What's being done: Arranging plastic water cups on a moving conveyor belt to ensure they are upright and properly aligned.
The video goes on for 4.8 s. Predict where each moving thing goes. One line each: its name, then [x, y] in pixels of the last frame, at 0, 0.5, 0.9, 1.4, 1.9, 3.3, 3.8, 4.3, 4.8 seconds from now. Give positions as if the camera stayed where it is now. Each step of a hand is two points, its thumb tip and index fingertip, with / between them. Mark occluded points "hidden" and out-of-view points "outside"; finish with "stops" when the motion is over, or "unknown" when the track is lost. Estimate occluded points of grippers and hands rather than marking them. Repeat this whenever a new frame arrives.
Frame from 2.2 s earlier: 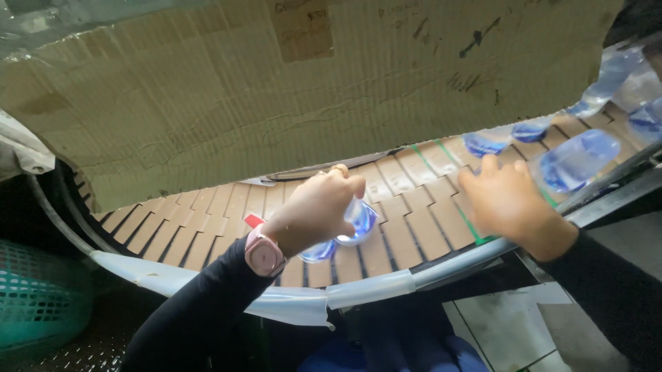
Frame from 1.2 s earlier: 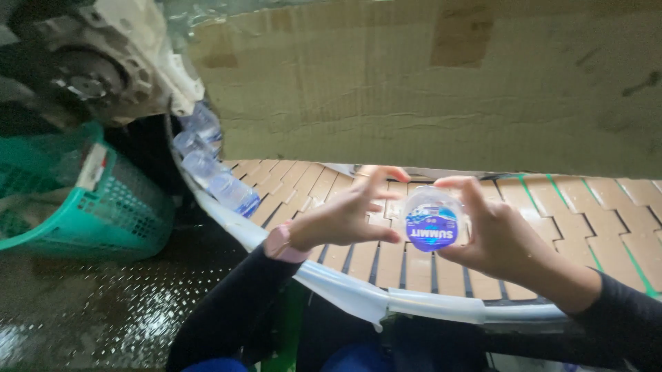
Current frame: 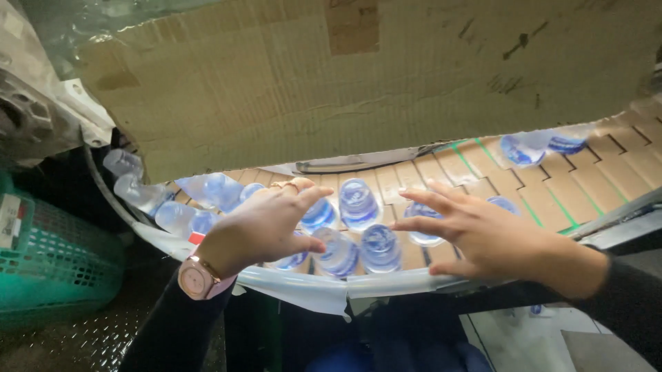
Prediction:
clear water cup with blue lid: hidden [210, 217] [382, 222] [394, 176] hidden hidden hidden hidden hidden
clear water cup with blue lid: hidden hidden hidden hidden hidden hidden [245, 227] [460, 226] [503, 146]
left hand: [326, 249]/[329, 192] [337, 262]/[356, 194] [370, 230]/[394, 215] [401, 259]/[404, 200] [345, 234]/[343, 199] [447, 194]/[460, 135] [384, 262]/[402, 202] [420, 239]/[442, 211] [378, 219]/[381, 174]
right hand: [440, 233]/[415, 209] [439, 201]/[409, 184] [452, 219]/[419, 171] [409, 218]/[398, 204] [441, 212]/[445, 165] [510, 162]/[492, 139] [543, 174]/[542, 142] [506, 149]/[535, 143] [433, 252]/[419, 195]

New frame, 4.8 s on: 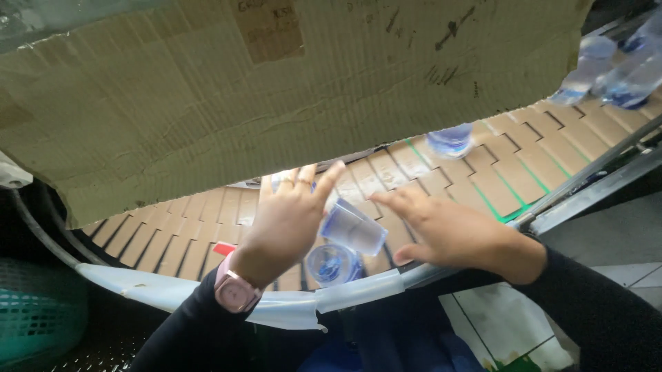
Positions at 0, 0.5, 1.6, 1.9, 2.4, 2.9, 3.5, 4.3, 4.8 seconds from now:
clear water cup with blue lid: [354, 227] [373, 238] hidden hidden hidden hidden hidden hidden hidden
clear water cup with blue lid: hidden hidden hidden hidden [119, 260] [278, 240] [302, 216] hidden hidden
clear water cup with blue lid: hidden hidden hidden hidden [179, 238] [307, 232] [367, 182] hidden hidden
clear water cup with blue lid: hidden hidden hidden hidden hidden hidden hidden [119, 270] [309, 215]
left hand: [335, 229]/[333, 181] [358, 257]/[358, 218] [318, 240]/[303, 230] [311, 240]/[297, 235] [287, 227]/[286, 211] [302, 274]/[277, 200] [305, 240]/[293, 179] [124, 293]/[110, 259] [296, 232]/[296, 213]
right hand: [393, 258]/[374, 200] [423, 180]/[416, 166] [388, 181]/[365, 171] [364, 186]/[346, 148] [356, 273]/[303, 227] [336, 223]/[290, 209] [386, 183]/[376, 150] [216, 296]/[157, 287] [321, 259]/[301, 210]

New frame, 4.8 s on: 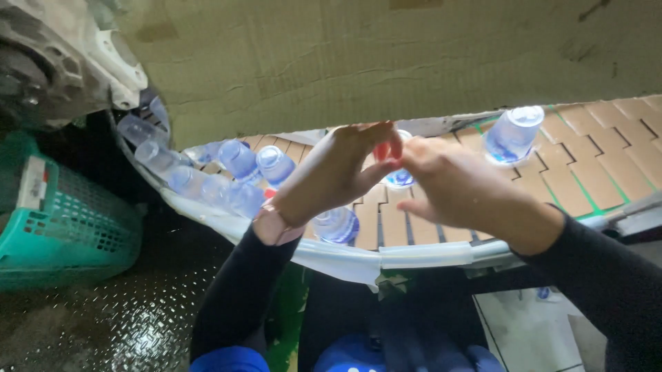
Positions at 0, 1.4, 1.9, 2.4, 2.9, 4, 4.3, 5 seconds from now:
clear water cup with blue lid: hidden [442, 203] [389, 137] hidden hidden hidden hidden hidden
clear water cup with blue lid: hidden hidden [399, 189] [414, 149] hidden hidden hidden hidden
clear water cup with blue lid: hidden hidden hidden [363, 161] [438, 147] hidden hidden hidden
clear water cup with blue lid: hidden hidden hidden hidden hidden hidden [241, 172] [455, 192]
left hand: [393, 173]/[397, 156] [442, 213]/[451, 180] [396, 154]/[385, 112] [356, 165]/[368, 147] [336, 208]/[327, 154] [429, 189]/[442, 140] [422, 209]/[438, 145] [454, 220]/[455, 165]
right hand: [402, 209]/[392, 160] [535, 179]/[510, 138] [466, 219]/[450, 150] [440, 221]/[414, 185] [458, 176]/[445, 142] [563, 202]/[558, 173] [590, 193]/[617, 123] [517, 196]/[565, 144]

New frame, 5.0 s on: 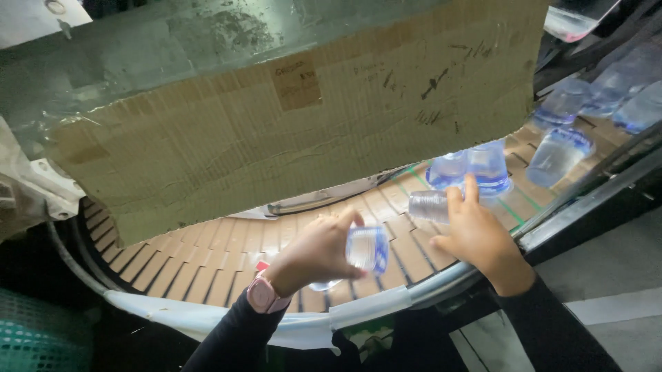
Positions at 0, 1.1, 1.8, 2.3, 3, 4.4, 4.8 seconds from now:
clear water cup with blue lid: hidden [347, 256] [482, 159] hidden hidden hidden hidden
clear water cup with blue lid: hidden hidden hidden [155, 281] [362, 257] hidden hidden
clear water cup with blue lid: hidden hidden hidden hidden hidden [116, 273] [247, 282]
clear water cup with blue lid: hidden hidden hidden hidden hidden [169, 281] [298, 282]
left hand: [369, 276]/[364, 225] [294, 290]/[294, 241] [337, 246]/[344, 195] [304, 275]/[304, 223] [350, 273]/[352, 247] [287, 267]/[267, 220] [236, 288]/[251, 257]
right hand: [434, 236]/[456, 187] [380, 250]/[346, 234] [408, 200]/[389, 187] [449, 197]/[443, 170] [447, 210]/[435, 204] [350, 289]/[332, 263] [322, 271]/[291, 269]

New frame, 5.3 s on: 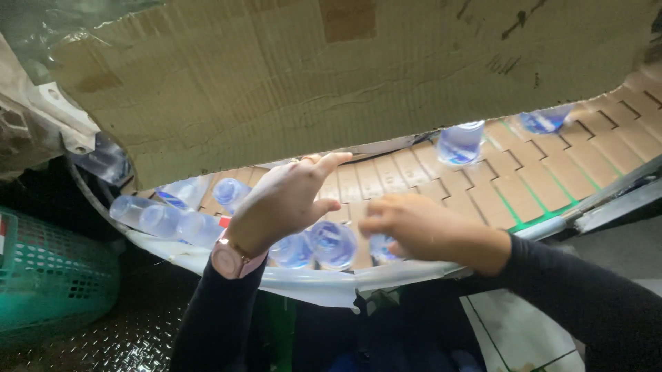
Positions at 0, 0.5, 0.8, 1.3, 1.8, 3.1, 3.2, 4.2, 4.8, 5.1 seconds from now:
clear water cup with blue lid: hidden hidden [233, 221] [383, 239] [420, 188] hidden hidden hidden hidden hidden
clear water cup with blue lid: hidden hidden hidden hidden hidden [371, 204] [392, 182] hidden hidden hidden
clear water cup with blue lid: hidden hidden hidden hidden hidden [429, 199] [449, 157] hidden hidden hidden
clear water cup with blue lid: hidden hidden hidden hidden hidden hidden hidden hidden [505, 160] [464, 155]
clear water cup with blue lid: hidden hidden hidden hidden hidden hidden hidden hidden [388, 182] [341, 167]
left hand: [337, 208]/[346, 160] [351, 241]/[358, 185] [353, 266]/[366, 225] [373, 256]/[387, 215] [410, 201]/[422, 147] [359, 186]/[381, 193] [381, 184]/[406, 166] [390, 292]/[388, 248] [380, 189]/[399, 143] [371, 191]/[374, 189]
right hand: [397, 241]/[363, 225] [535, 148]/[536, 130] [473, 207]/[460, 177] [536, 176]/[540, 151] [467, 212]/[438, 151] [424, 190]/[421, 195] [454, 164]/[445, 164] [545, 178]/[570, 110] [488, 165]/[512, 113] [468, 170]/[485, 128]

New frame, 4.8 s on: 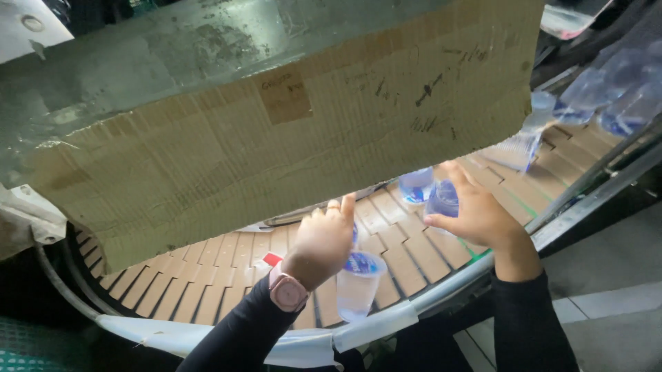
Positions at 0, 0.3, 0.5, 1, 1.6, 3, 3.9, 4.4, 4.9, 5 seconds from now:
clear water cup with blue lid: [443, 203] [411, 202] [422, 186] hidden hidden hidden hidden hidden hidden hidden
clear water cup with blue lid: [358, 285] [358, 285] [426, 256] hidden hidden hidden hidden hidden hidden hidden
clear water cup with blue lid: [351, 234] [308, 224] [317, 215] [407, 188] hidden hidden hidden hidden hidden hidden
clear water cup with blue lid: hidden hidden hidden [107, 313] [323, 270] hidden hidden hidden hidden hidden
clear water cup with blue lid: hidden hidden hidden [174, 314] [370, 211] hidden hidden hidden hidden hidden
clear water cup with blue lid: hidden hidden hidden hidden hidden hidden [335, 280] [343, 226] [401, 200] [401, 200]
clear water cup with blue lid: hidden hidden hidden hidden hidden hidden hidden [106, 316] [286, 309] [313, 266]
clear water cup with blue lid: hidden hidden hidden hidden hidden hidden hidden [157, 316] [339, 296] [363, 237]
left hand: [343, 242]/[353, 199] [338, 243]/[341, 241] [335, 241]/[346, 237] [310, 331]/[326, 281] [316, 253]/[340, 238] [334, 261]/[327, 244] [327, 241]/[315, 220] [282, 295]/[277, 250] [286, 300]/[300, 280] [310, 252]/[331, 245]
right hand: [429, 209]/[440, 163] [416, 214]/[422, 177] [419, 256]/[415, 217] [431, 209]/[425, 187] [379, 217]/[364, 215] [387, 238]/[400, 184] [408, 252]/[370, 224] [367, 228]/[367, 210] [352, 280]/[330, 285] [378, 225]/[370, 229]

